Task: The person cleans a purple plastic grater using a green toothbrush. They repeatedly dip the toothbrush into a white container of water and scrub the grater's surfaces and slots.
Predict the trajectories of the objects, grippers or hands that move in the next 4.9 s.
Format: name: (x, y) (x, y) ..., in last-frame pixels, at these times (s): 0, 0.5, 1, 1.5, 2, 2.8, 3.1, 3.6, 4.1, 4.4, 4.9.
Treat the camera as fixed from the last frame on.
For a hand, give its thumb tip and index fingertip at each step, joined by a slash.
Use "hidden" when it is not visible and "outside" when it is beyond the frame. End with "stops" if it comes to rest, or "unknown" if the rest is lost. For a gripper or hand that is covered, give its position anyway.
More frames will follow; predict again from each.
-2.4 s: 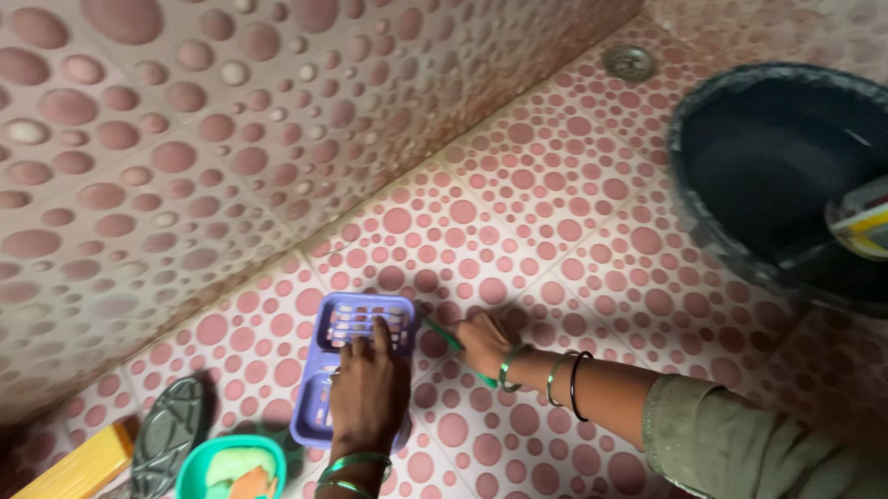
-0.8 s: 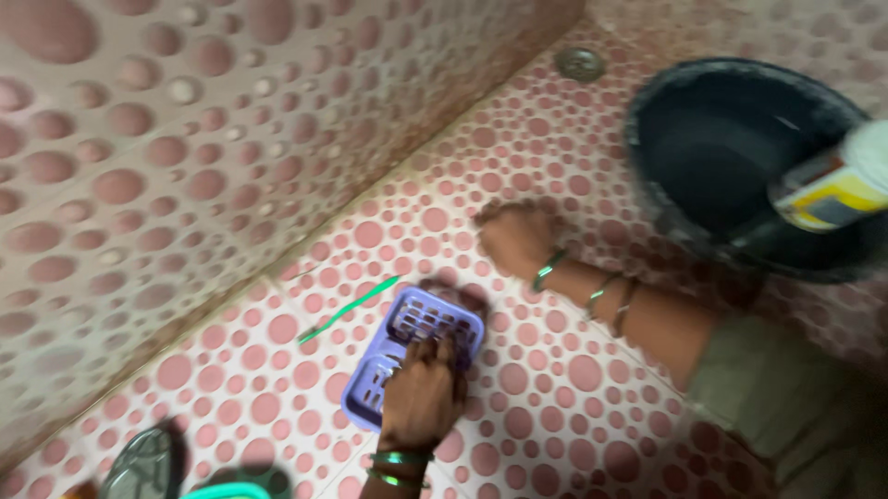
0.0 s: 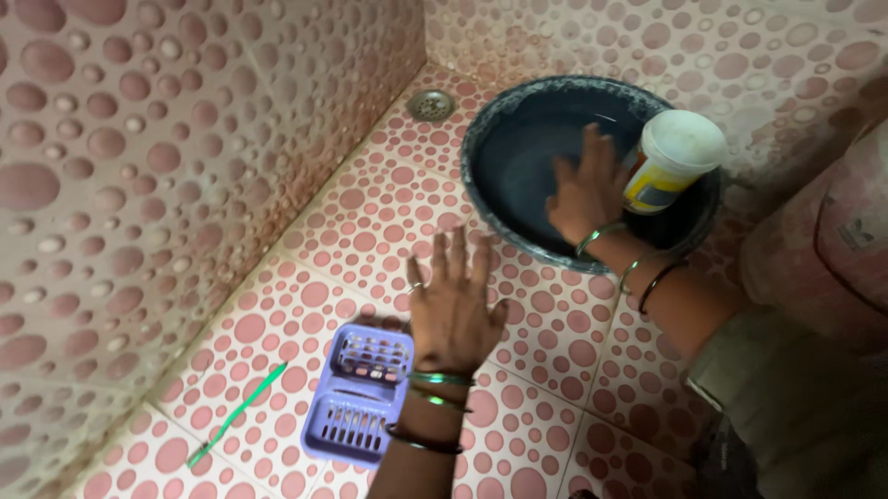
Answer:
purple slotted plastic soap dish: (362, 396) (362, 396) (362, 396) (362, 396) (362, 387) (342, 394) (301, 424) (290, 442) (296, 429) (288, 433) (265, 452)
white plastic container with yellow label: (670, 162) (663, 149) (610, 181) (571, 204) (536, 144) (400, 300) (374, 347) stops
left hand: (502, 301)/(479, 232) (553, 293)/(539, 213) (528, 319)/(505, 249) (497, 331)/(472, 261) (410, 370)/(372, 309) (363, 426)/(359, 383) (322, 446)/(312, 407) (319, 426)/(285, 407) (305, 432)/(299, 414) (275, 443)/(272, 437) (267, 434)/(275, 411)
right hand: (550, 202)/(557, 158) (622, 203)/(634, 179) (583, 234)/(582, 239) (534, 234)/(515, 232) (542, 148)/(525, 135) (426, 309)/(407, 299) (404, 354)/(393, 345) (382, 348)/(381, 347) (335, 344)/(336, 362) (287, 415)/(281, 422) (408, 351)/(400, 348)

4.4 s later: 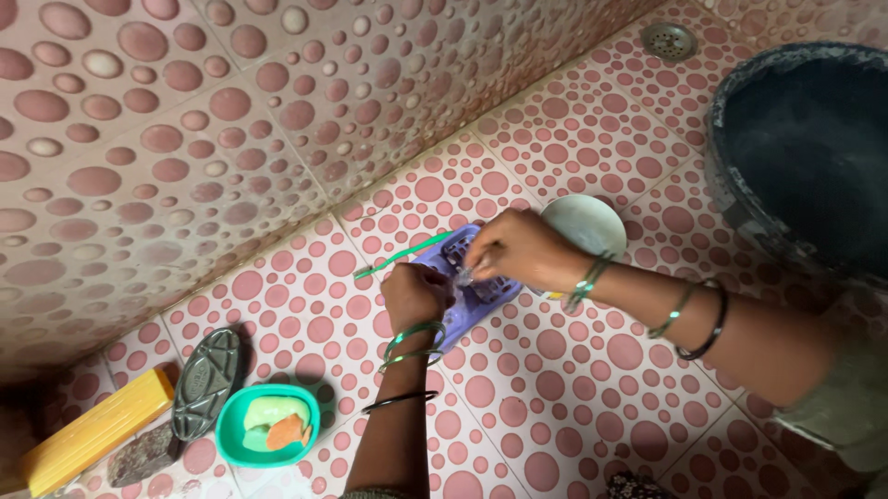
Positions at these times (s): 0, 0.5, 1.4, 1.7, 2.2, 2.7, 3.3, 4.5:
purple slotted plastic soap dish: (455, 286) (452, 286) (451, 292) (447, 292) (445, 301) (442, 285) stops
green toothbrush: (405, 254) (405, 254) (405, 254) (405, 254) (405, 254) (399, 261) (361, 231) (548, 268)
white plastic container with yellow label: (577, 245) (577, 245) (577, 245) (577, 245) (577, 245) (577, 245) (577, 245) (653, 283)
left hand: (444, 287)/(442, 281) (458, 273)/(473, 258) (434, 260)/(425, 258) (452, 300)/(403, 266) (433, 324)/(387, 289) (411, 325)/(375, 287) (357, 285)/(345, 280) (556, 312)/(549, 290)
right hand: (488, 265)/(477, 268) (568, 274)/(558, 269) (509, 225)/(503, 223) (481, 244)/(470, 241) (429, 260)/(417, 259) (398, 271)/(409, 271) (387, 253)/(365, 242) (646, 292)/(623, 293)

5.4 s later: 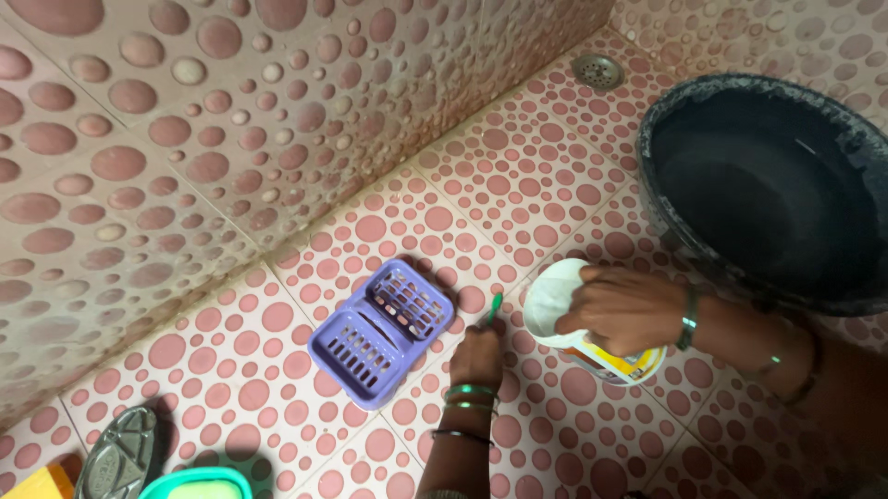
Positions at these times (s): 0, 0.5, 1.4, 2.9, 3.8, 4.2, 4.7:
purple slotted plastic soap dish: (383, 331) (383, 331) (383, 331) (367, 360) (371, 358) stops
green toothbrush: (491, 315) (475, 311) (415, 389) (390, 418) (359, 423) (342, 410) (306, 417)
white plastic container with yellow label: (594, 323) (584, 327) (569, 269) stops
left hand: (497, 349)/(490, 335) (494, 344)/(490, 334) (459, 319)/(447, 315) (388, 409)/(336, 372) (370, 407)/(340, 369) (375, 406)/(340, 368) (385, 403)/(344, 366)
right hand: (591, 337)/(570, 335) (581, 356)/(573, 351) (490, 342)/(474, 293) (500, 369)/(464, 359) (481, 364)/(436, 358) (465, 355)/(421, 343) (446, 347)/(410, 328)

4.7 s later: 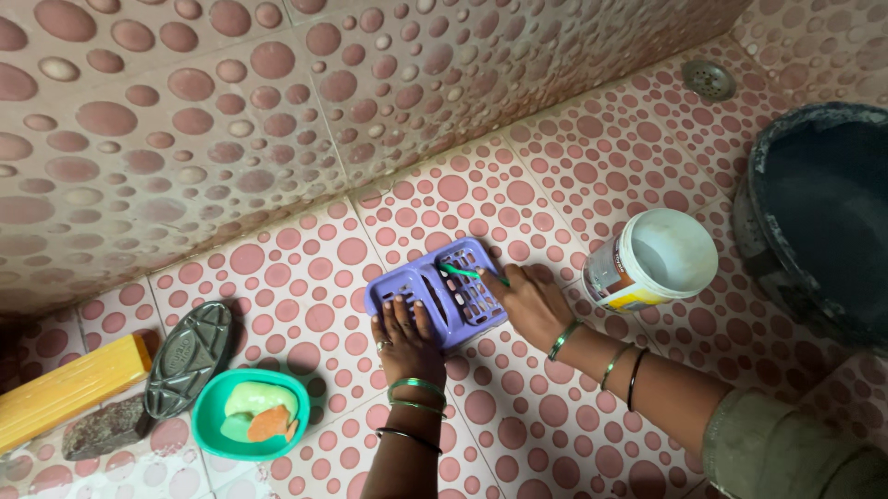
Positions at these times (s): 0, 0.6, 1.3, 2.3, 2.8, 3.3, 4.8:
green toothbrush: (488, 280) (504, 274) (502, 289) (462, 293) (460, 296) (469, 286) (487, 284)
right hand: (519, 300)/(488, 275) (529, 300)/(504, 271) (510, 316)/(497, 291) (458, 300)/(454, 290) (468, 304)/(467, 288) (477, 294)/(467, 276) (496, 299)/(485, 283)

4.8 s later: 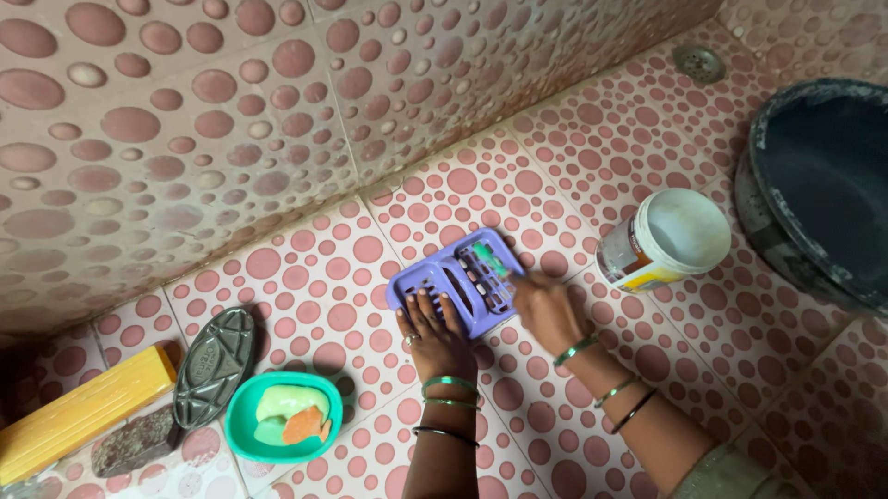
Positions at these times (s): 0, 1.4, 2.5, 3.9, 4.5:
green toothbrush: (512, 279) (518, 272) (520, 313) (545, 324) (519, 347)
right hand: (522, 293)/(510, 278) (530, 291)/(519, 275) (528, 328)/(517, 309) (551, 350)/(543, 329) (530, 368)/(519, 342)

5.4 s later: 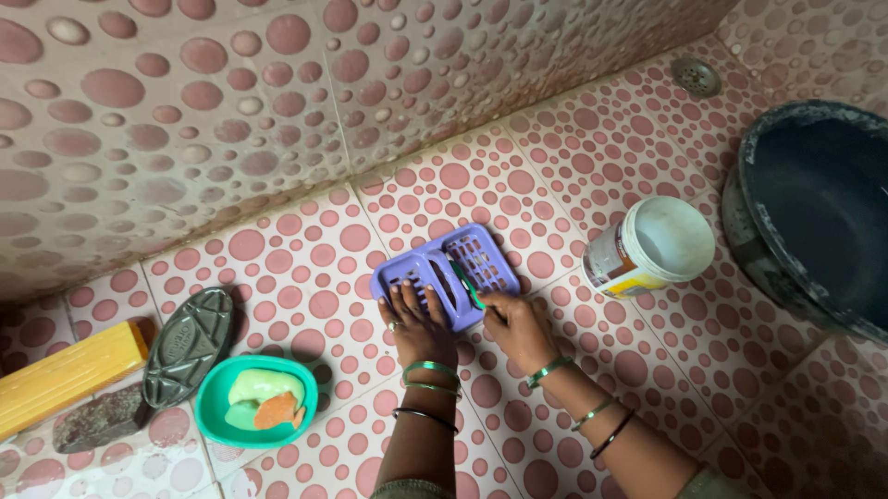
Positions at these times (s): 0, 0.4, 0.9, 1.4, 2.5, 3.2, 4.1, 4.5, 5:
green toothbrush: (480, 302) (483, 307) (470, 263) (474, 243) (509, 249) (512, 260) (480, 252) (479, 255) (513, 234)
left hand: (439, 320)/(423, 281) (443, 320)/(425, 283) (447, 325)/(421, 284) (455, 327)/(424, 283) (447, 327)/(422, 284) (469, 311)/(420, 270) (465, 321)/(420, 276) stops
right hand: (488, 318)/(479, 297) (497, 328)/(489, 310) (489, 283)/(474, 266) (501, 246)/(477, 239) (532, 242)/(502, 234) (530, 278)/(508, 249) (490, 258)/(481, 270) (495, 277)/(470, 244) (536, 268)/(517, 232)

